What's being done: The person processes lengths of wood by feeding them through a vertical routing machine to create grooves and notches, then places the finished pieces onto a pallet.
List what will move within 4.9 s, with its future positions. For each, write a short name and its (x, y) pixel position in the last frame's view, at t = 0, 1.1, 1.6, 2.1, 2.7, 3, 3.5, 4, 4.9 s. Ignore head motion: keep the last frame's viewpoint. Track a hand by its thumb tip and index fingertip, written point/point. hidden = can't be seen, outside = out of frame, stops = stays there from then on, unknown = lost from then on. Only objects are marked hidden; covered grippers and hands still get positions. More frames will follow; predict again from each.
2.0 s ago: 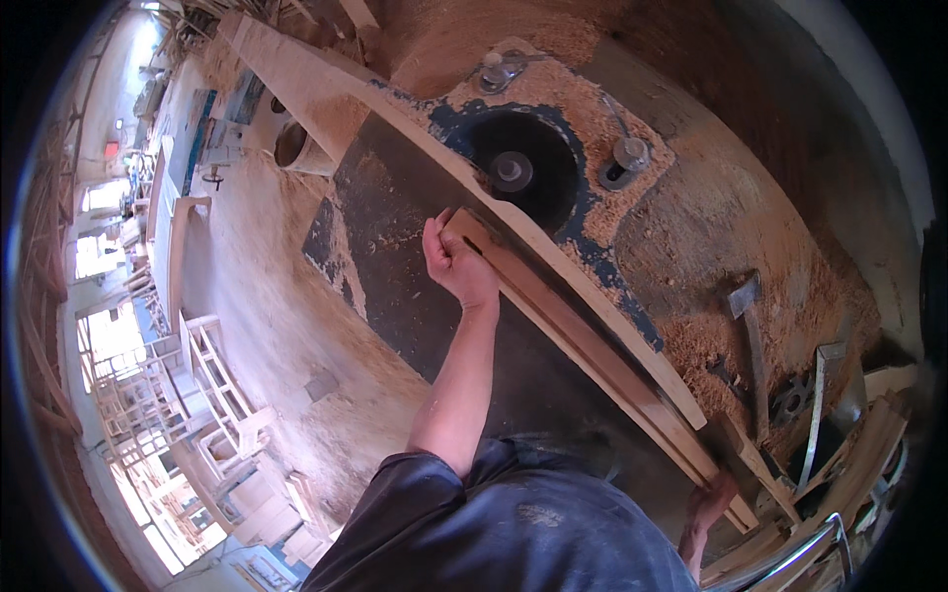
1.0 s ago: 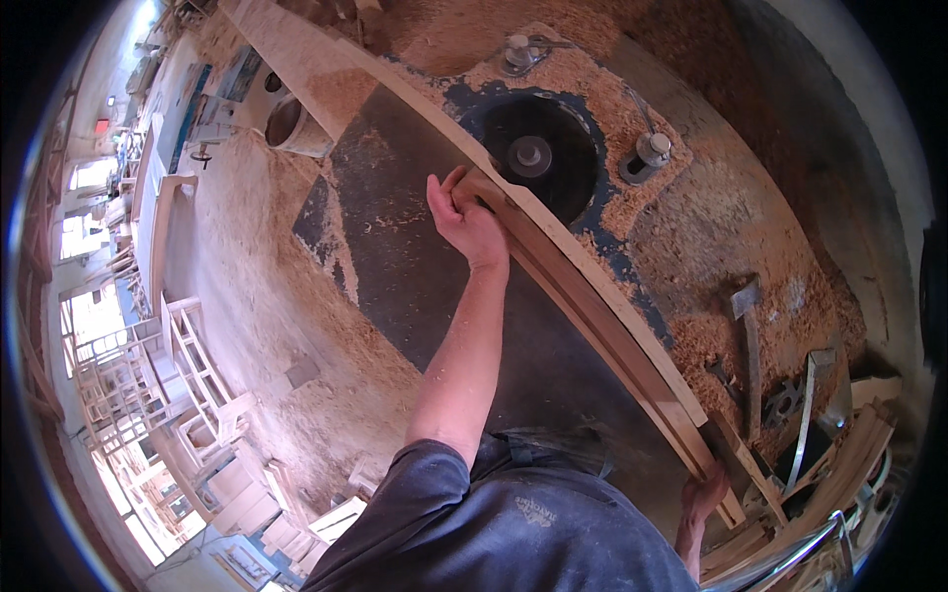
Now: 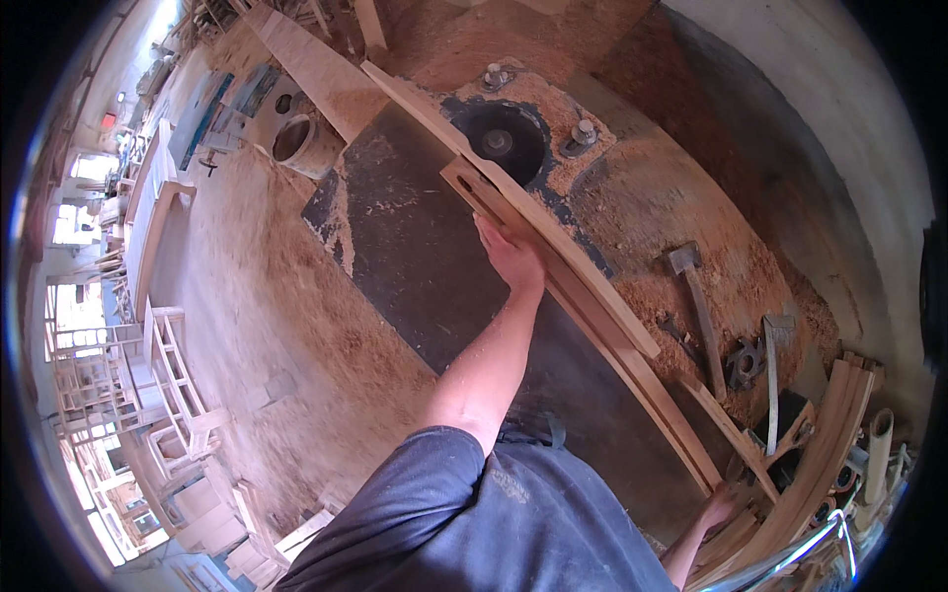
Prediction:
long grooved wooden beam: (581, 308) (573, 292) (562, 284) (540, 261) (552, 255) (544, 255) (530, 247) (504, 222) (507, 227)
left hand: (507, 230)/(481, 213) (489, 207)/(464, 194) (469, 180)/(451, 166) (448, 163)/(428, 152) (509, 225)/(481, 211) (502, 218)/(474, 207) (476, 192)/(456, 183) (449, 164)/(439, 154) (424, 143)/(419, 138)
right hand: (724, 484)/(728, 494) (711, 483)/(716, 484) (717, 470)/(714, 471) (714, 457)/(707, 459) (708, 444)/(703, 444) (700, 445)/(696, 442) (684, 429)/(685, 424) (661, 401)/(664, 398) (653, 406)/(663, 390)

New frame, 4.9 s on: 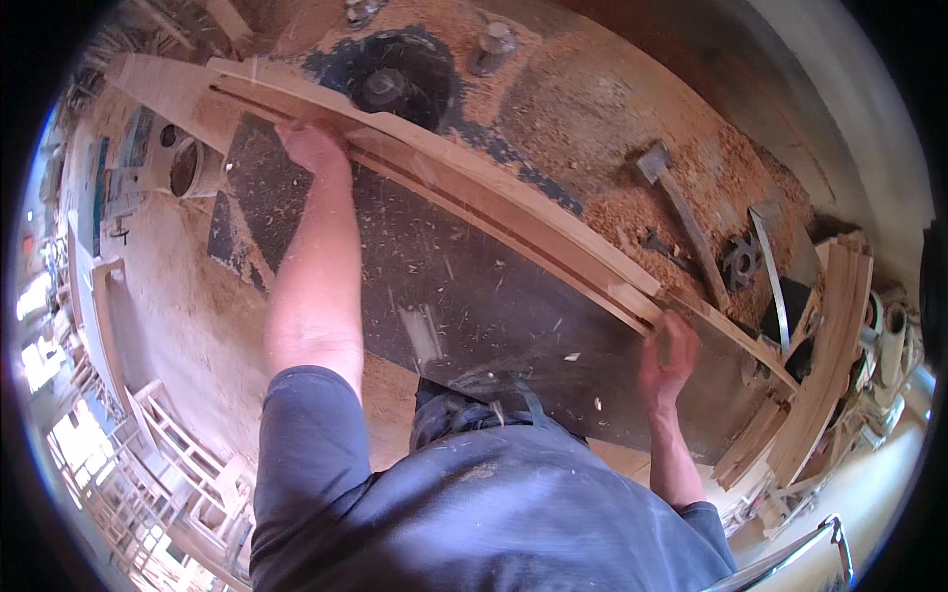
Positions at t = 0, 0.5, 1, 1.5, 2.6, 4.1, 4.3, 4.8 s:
long grooved wooden beam: (427, 184) (404, 168) (374, 154) (342, 146) (310, 117) (274, 104) (262, 105) (255, 94)
left hand: (302, 121)/(295, 117) (299, 124)/(286, 115) (274, 113)/(277, 103) (252, 105)/(262, 100) (327, 136)/(313, 128) (290, 116)/(285, 109) (275, 115)/(280, 103) (269, 102)/(262, 97)
right hand: (655, 336)/(663, 317) (619, 333)/(605, 323) (586, 314)/(583, 311) (552, 294)/(551, 294) (462, 246)/(461, 239) (412, 218)/(408, 211) (399, 211)/(393, 204) (360, 195)/(365, 190)

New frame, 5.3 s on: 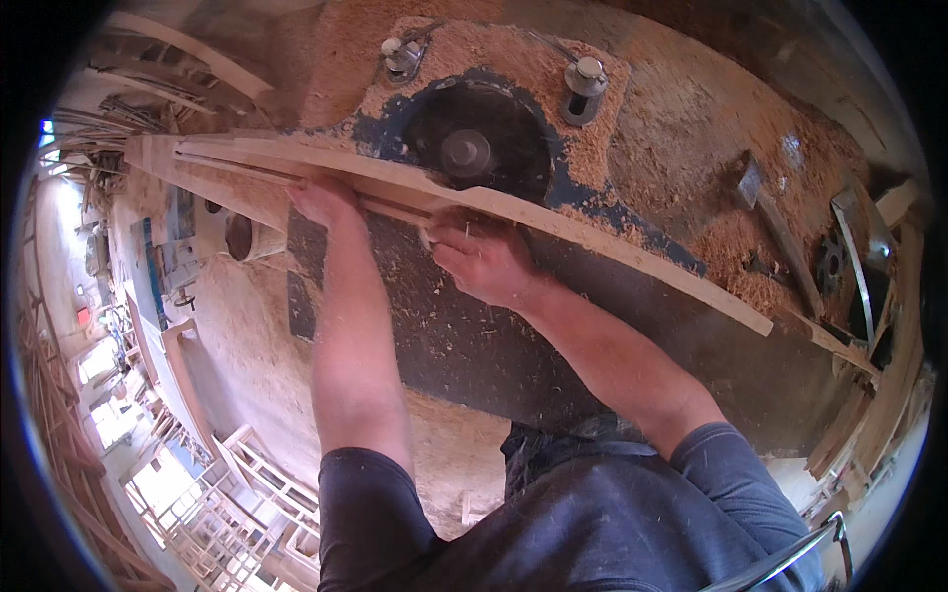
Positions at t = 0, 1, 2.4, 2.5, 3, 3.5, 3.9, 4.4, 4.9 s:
long grooved wooden beam: (287, 175) (331, 209) (385, 336) (406, 373) (485, 465) (543, 513) (560, 527) (532, 558) (548, 576)
left hand: (312, 169)/(303, 165) (354, 209)/(303, 223) (438, 353)/(398, 312) (456, 395)/(421, 352) (558, 529)/(520, 497) (618, 552)/(585, 550) (648, 536)/(628, 540) (647, 557)/(644, 550) (666, 554)/(656, 553)
right hand: (458, 257)/(450, 253) (472, 381)/(457, 373) (561, 472)/(538, 453) (569, 484)/(543, 468) (557, 479)/(547, 466) (559, 517)/(551, 509) (593, 543)/(583, 540) (598, 575)/(588, 573) outside/(599, 591)

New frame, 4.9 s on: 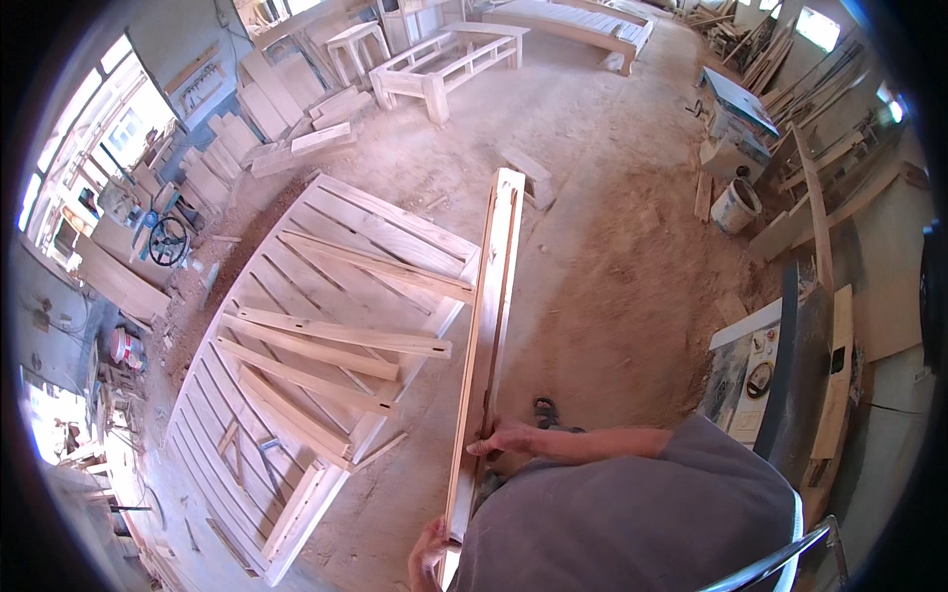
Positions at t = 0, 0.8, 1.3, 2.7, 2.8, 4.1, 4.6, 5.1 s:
long grooved wooden beam: (483, 358) (299, 354) (352, 290) (504, 167) (515, 172) (806, 267) (828, 307) (823, 313)
left hand: (459, 544)/(453, 527) (338, 391)/(325, 354) (340, 275)/(341, 261) (436, 110)/(430, 113) (450, 117)/(444, 120) (814, 271)/(802, 260) (832, 305)/(826, 293) (820, 307)/(813, 286)
right hand: (468, 451)/(468, 449) (348, 331)/(330, 296) (541, 368)/(502, 329) (619, 266)/(617, 253) (627, 271)/(625, 258) (789, 397)/(784, 397) (804, 401)/(798, 400) (811, 391)/(805, 391)

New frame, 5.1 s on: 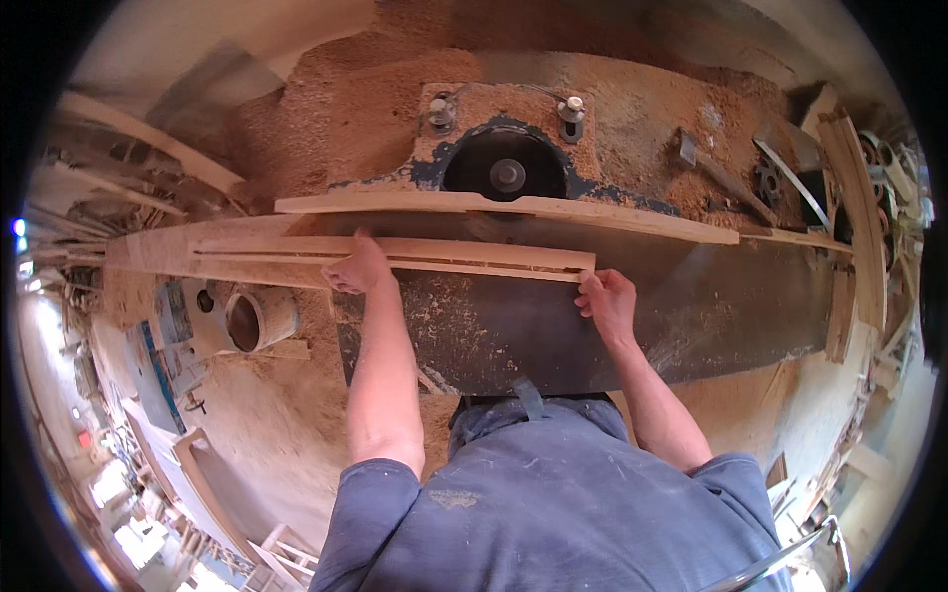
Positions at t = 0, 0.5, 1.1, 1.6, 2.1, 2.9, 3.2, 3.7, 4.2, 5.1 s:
long grooved wooden beam: (385, 255) (375, 254) (342, 328) (330, 328) (424, 256) (425, 344) (420, 348) (421, 307) (409, 281) (394, 246)
left hand: (361, 235)/(331, 268) (317, 235)/(294, 256) (302, 327)/(284, 305) (306, 330)/(292, 300) (379, 233)/(376, 238) (368, 373)/(368, 344) (390, 379)/(366, 331) (351, 298)/(352, 291) (342, 250)/(322, 282) (306, 231)/(307, 243)
right hand: (585, 273)/(584, 281) (562, 274)/(564, 281) (565, 386)/(549, 334) (456, 378)/(425, 336) (592, 300)/(572, 265) (431, 399)/(396, 367) (502, 376)/(476, 348) (634, 325)/(648, 303) (606, 299)/(609, 296) (585, 260)/(588, 263)

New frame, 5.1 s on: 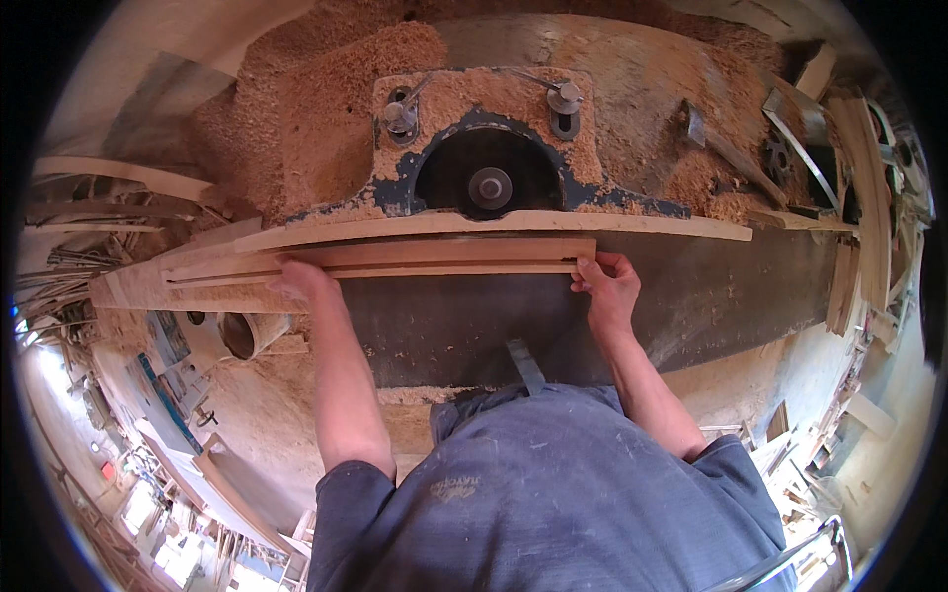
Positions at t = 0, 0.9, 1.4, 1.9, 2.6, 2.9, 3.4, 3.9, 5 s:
long grooved wooden beam: (373, 260) (356, 251) (330, 256) (321, 254) (321, 279) (312, 320) (264, 515) (776, 358) (677, 350)
left hand: (277, 253)/(281, 261) (260, 246)/(269, 246) (225, 253)/(246, 235) (228, 241)/(232, 248) (252, 259)/(235, 279) (229, 322)/(214, 318) (250, 535)/(142, 536) (771, 393)/(804, 386) (473, 368)/(489, 334)
right hand: (585, 255)/(589, 256) (560, 238)/(566, 241) (522, 239)/(528, 241) (512, 239)/(521, 243) (507, 275)/(514, 277) (512, 307)/(518, 299) (571, 309)/(568, 296) (881, 374)/(883, 315) (795, 355)/(793, 323)

